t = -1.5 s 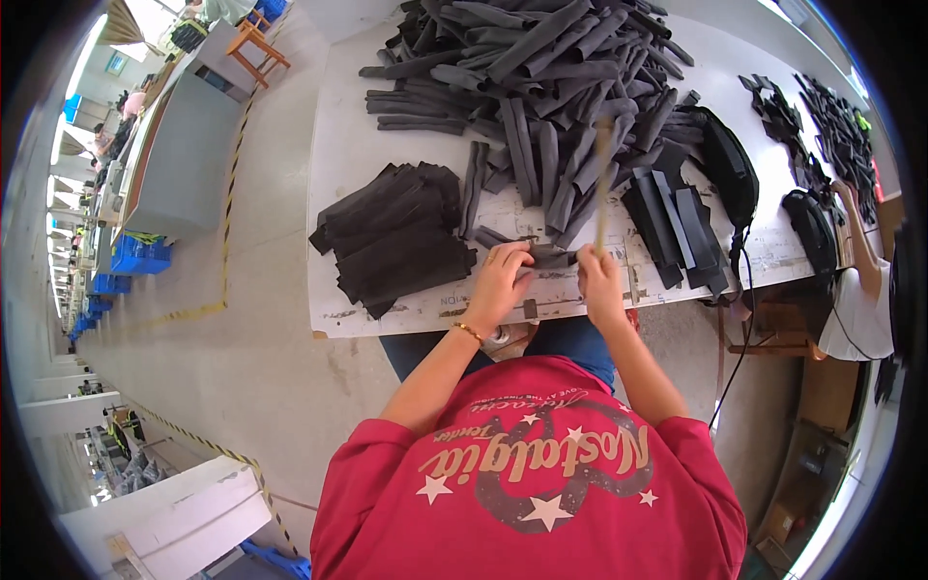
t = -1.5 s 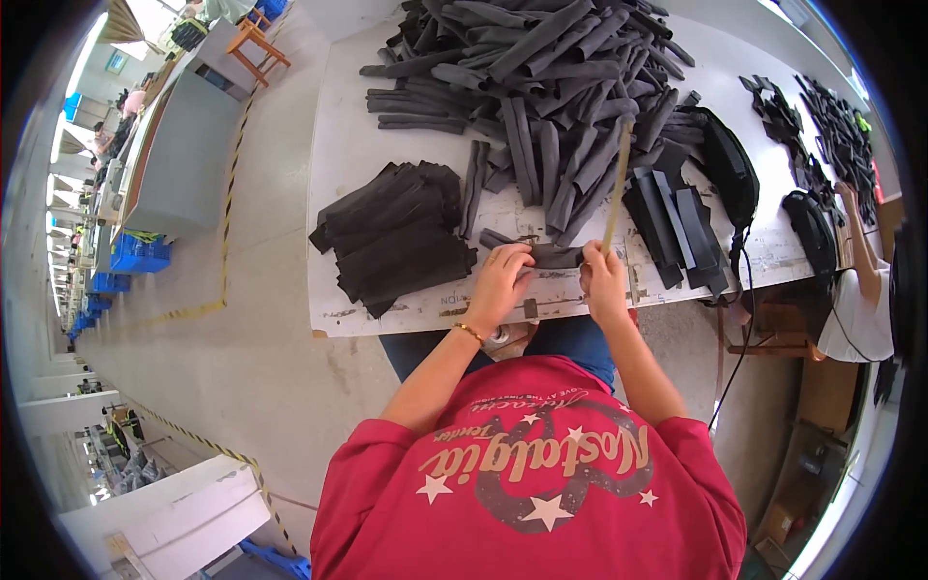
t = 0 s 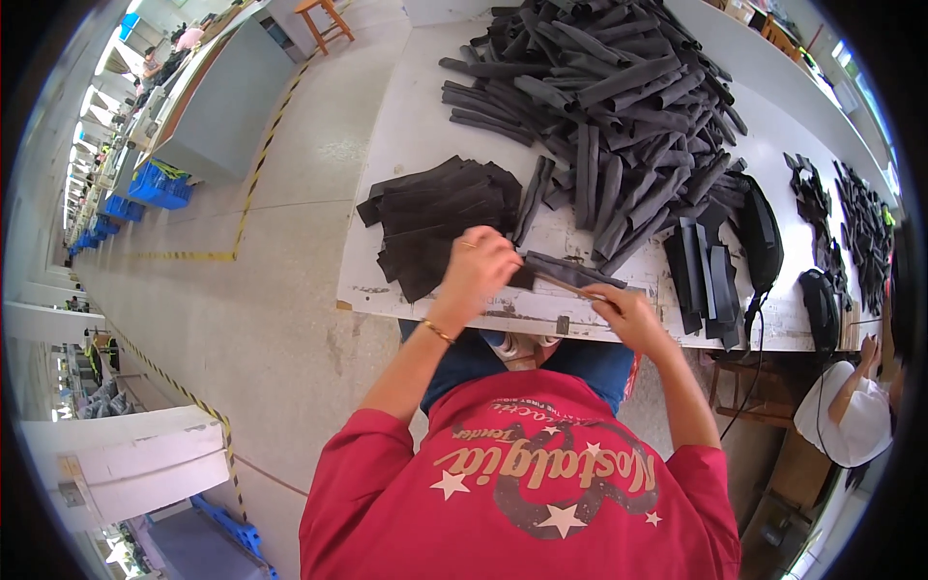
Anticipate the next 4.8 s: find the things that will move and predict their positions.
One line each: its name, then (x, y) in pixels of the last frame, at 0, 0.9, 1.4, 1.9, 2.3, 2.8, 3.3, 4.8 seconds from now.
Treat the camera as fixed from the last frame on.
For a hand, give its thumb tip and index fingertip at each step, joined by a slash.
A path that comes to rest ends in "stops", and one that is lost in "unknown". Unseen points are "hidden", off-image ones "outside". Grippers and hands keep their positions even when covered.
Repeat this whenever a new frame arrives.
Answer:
bamboo stick: (558, 283) (506, 235) (518, 350) (523, 279) (506, 226) (505, 283) (527, 279) (617, 80)
dark gray fabric tube: (510, 273) (493, 239) (421, 232) (421, 196) (500, 230) (486, 248) (501, 236) (602, 222)
left hand: (513, 267)/(513, 262) (504, 243)/(516, 246) (396, 196)/(415, 207) (397, 173)/(415, 169) (490, 218)/(514, 220) (468, 206)/(485, 219) (465, 202)/(501, 201) (532, 243)/(541, 248)
right hand: (597, 307)/(593, 294) (536, 304)/(533, 301) (551, 366)/(550, 369) (568, 333)/(565, 338) (532, 295)/(531, 301) (532, 332)/(534, 337) (563, 338)/(560, 356) (615, 182)/(616, 203)

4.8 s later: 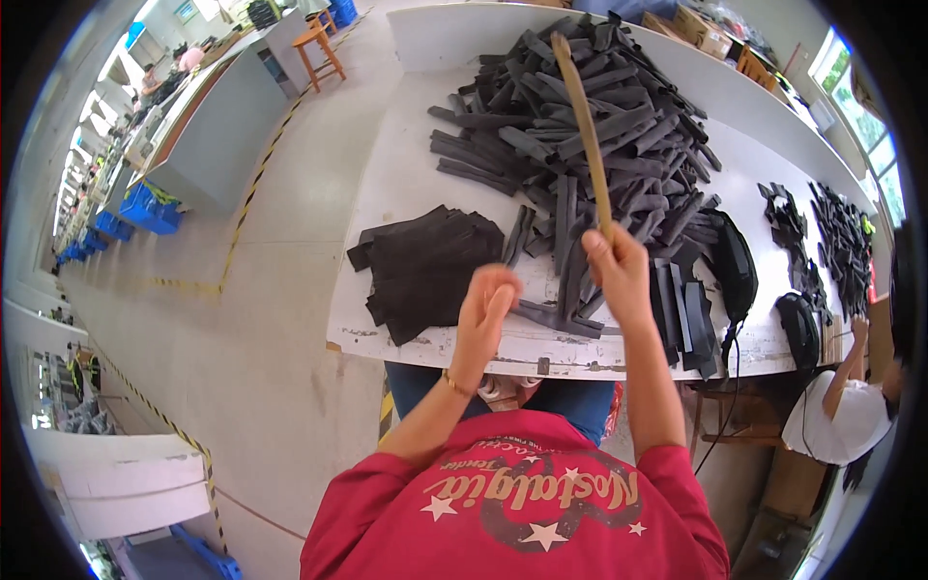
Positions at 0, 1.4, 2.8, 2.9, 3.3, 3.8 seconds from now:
bamboo stick: (587, 133) (563, 257) (492, 331) (494, 336) (513, 332) (537, 337)
dark gray fabric tube: hidden (455, 308) (476, 312) (478, 310) (488, 301) (509, 290)
left hand: (509, 290)/(518, 295) (459, 289)/(458, 283) (449, 266)/(466, 274) (446, 261)/(462, 275) (447, 273)/(483, 271) (468, 257)/(495, 262)
right hand: (585, 231)/(587, 250) (606, 309)/(607, 296) (518, 377)/(519, 381) (525, 385)/(525, 392) (539, 386)/(538, 397) (565, 401)/(562, 414)

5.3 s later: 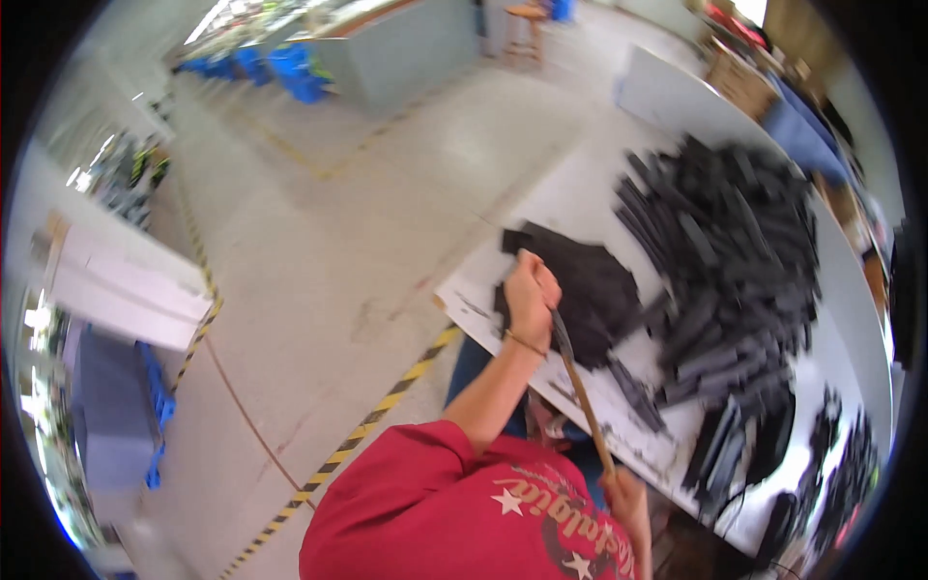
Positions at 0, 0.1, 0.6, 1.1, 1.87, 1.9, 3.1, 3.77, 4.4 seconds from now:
bamboo stick: (581, 394) (581, 383) (699, 288) (801, 312) (732, 311) (738, 316) (648, 366) (626, 386) (602, 330)
dark gray fabric tube: (558, 331) (557, 306) (630, 357) (689, 374) (637, 380) (636, 381) (699, 317) stops
dark gray fabric tube: hidden hidden hidden hidden hidden hidden (582, 344) (597, 361) (602, 334)
left hand: (533, 253)/(540, 272) (541, 249)/(549, 262) (596, 283)/(605, 296) (623, 417)/(611, 434) (637, 318)/(643, 341) (637, 318)/(643, 340) (593, 342)/(595, 338) (605, 357)/(610, 354) (602, 330)/(612, 336)
right hand: (603, 477)/(598, 483) (604, 455)/(599, 459) (638, 366)/(640, 362) (735, 345)/(728, 346) (674, 367)/(669, 368) (676, 367)/(671, 368) (665, 423)/(666, 416) (652, 425)/(655, 419) (594, 395)/(597, 390)

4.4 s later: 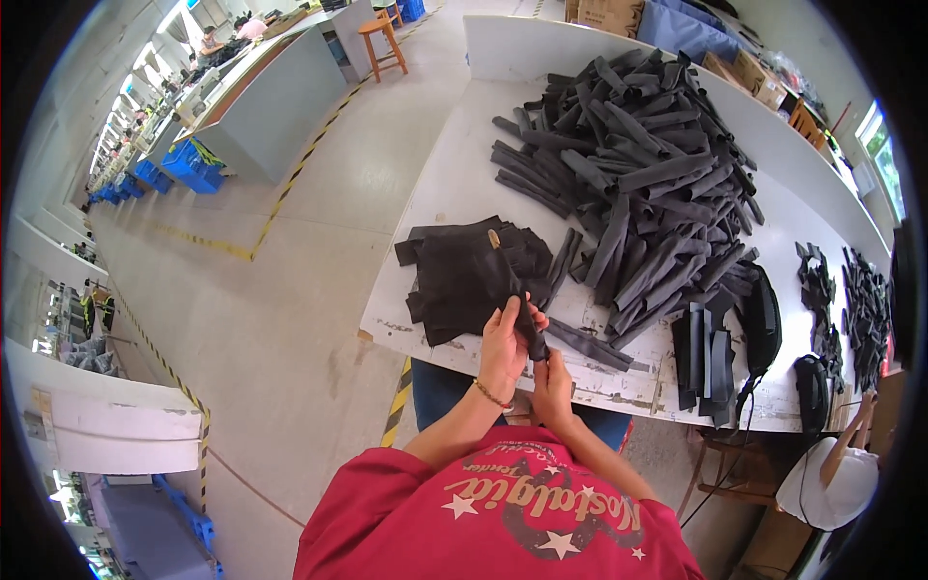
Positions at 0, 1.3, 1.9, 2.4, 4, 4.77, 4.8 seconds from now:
bamboo stick: (519, 296) (537, 424) (537, 261) (652, 142) (562, 267) (531, 266) (535, 261)
dark gray fabric tube: (515, 302) (445, 307) (558, 348) (605, 279) (613, 287) stops
dark gray fabric tube: hidden hidden hidden hidden (482, 223) (527, 259) (532, 261)
left hand: (513, 298)/(527, 299) (386, 241)/(403, 259) (574, 340)/(580, 325) (554, 358)/(551, 363) (482, 218)/(482, 212) (522, 237)/(522, 230) (526, 243)/(532, 239)
right hand: (540, 360)/(542, 354) (581, 451)/(580, 446) (571, 315)/(574, 320) (642, 227)/(632, 246) (612, 319)/(611, 308) (559, 323)/(559, 327) (560, 322)/(560, 327)

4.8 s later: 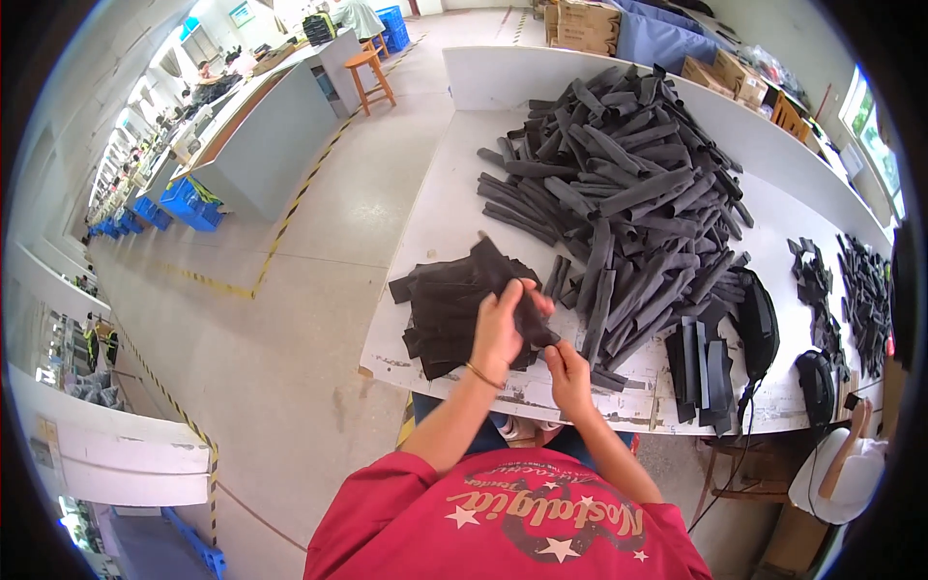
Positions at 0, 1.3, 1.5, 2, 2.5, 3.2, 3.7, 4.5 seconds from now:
bamboo stick: (521, 293) (594, 260) (604, 255) (574, 239) (603, 215) (632, 226) (589, 303) (565, 331)
dark gray fabric tube: (516, 294) (536, 333) (536, 336) (577, 347) (572, 341) (591, 293) hidden hidden
left hand: (508, 278)/(514, 273) (480, 283)/(492, 288) (475, 291)/(486, 295) (575, 361)/(572, 377) (553, 313)/(559, 312) (504, 317)/(500, 314) (506, 363)/(506, 358) (482, 346)/(488, 333)
right hand: (549, 350)/(550, 354) (561, 336)/(570, 324) (572, 327)/(574, 318) (595, 317)/(592, 318) (593, 300)/(585, 312) (627, 290)/(641, 282) (601, 362)/(600, 361) (588, 388)/(587, 387)

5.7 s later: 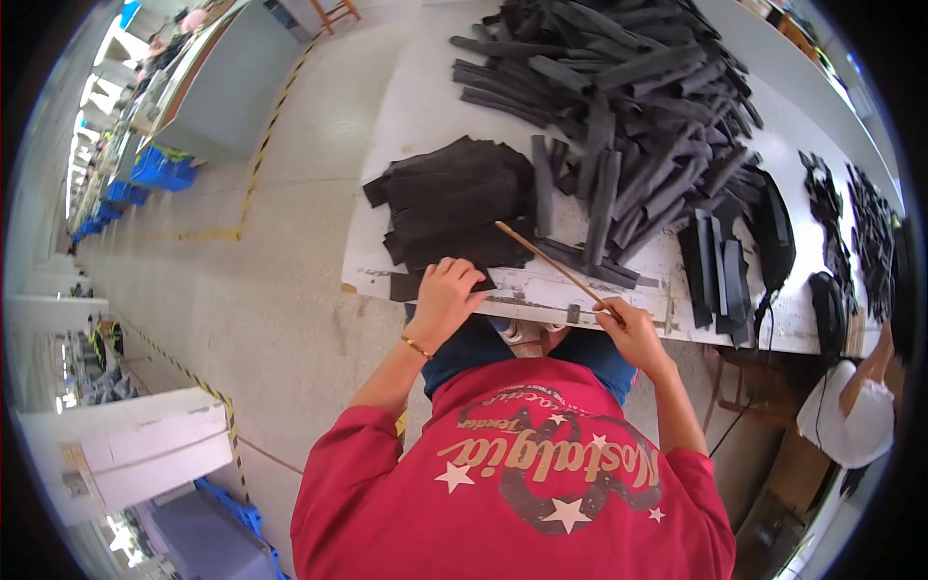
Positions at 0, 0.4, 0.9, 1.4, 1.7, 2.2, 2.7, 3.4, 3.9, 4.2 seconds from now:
bamboo stick: (552, 264) (755, 243) (769, 415) (790, 399) (821, 311) (671, 199) (822, 413) (663, 336) hidden hidden
dark gray fabric tube: (435, 286) (452, 280) (509, 289) (541, 294) (479, 310) (387, 363) (523, 301) (541, 282) stops
left hand: (477, 290)/(476, 282) (458, 289)/(456, 283) (503, 295)/(500, 291) (536, 300)/(535, 293) (478, 304)/(467, 301) (385, 355)/(372, 358) (513, 309)/(517, 308) (542, 280)/(543, 283) (540, 283)/(540, 280) (540, 282)/(542, 272)
right hand: (602, 316)/(601, 306) (731, 313)/(726, 301) (742, 416)/(739, 415) (758, 407)/(753, 401) (802, 327)/(797, 316) (673, 262)/(665, 254) (807, 395)/(805, 387) (655, 342)/(651, 339) (644, 340)/(644, 338) (671, 316)/(672, 314)

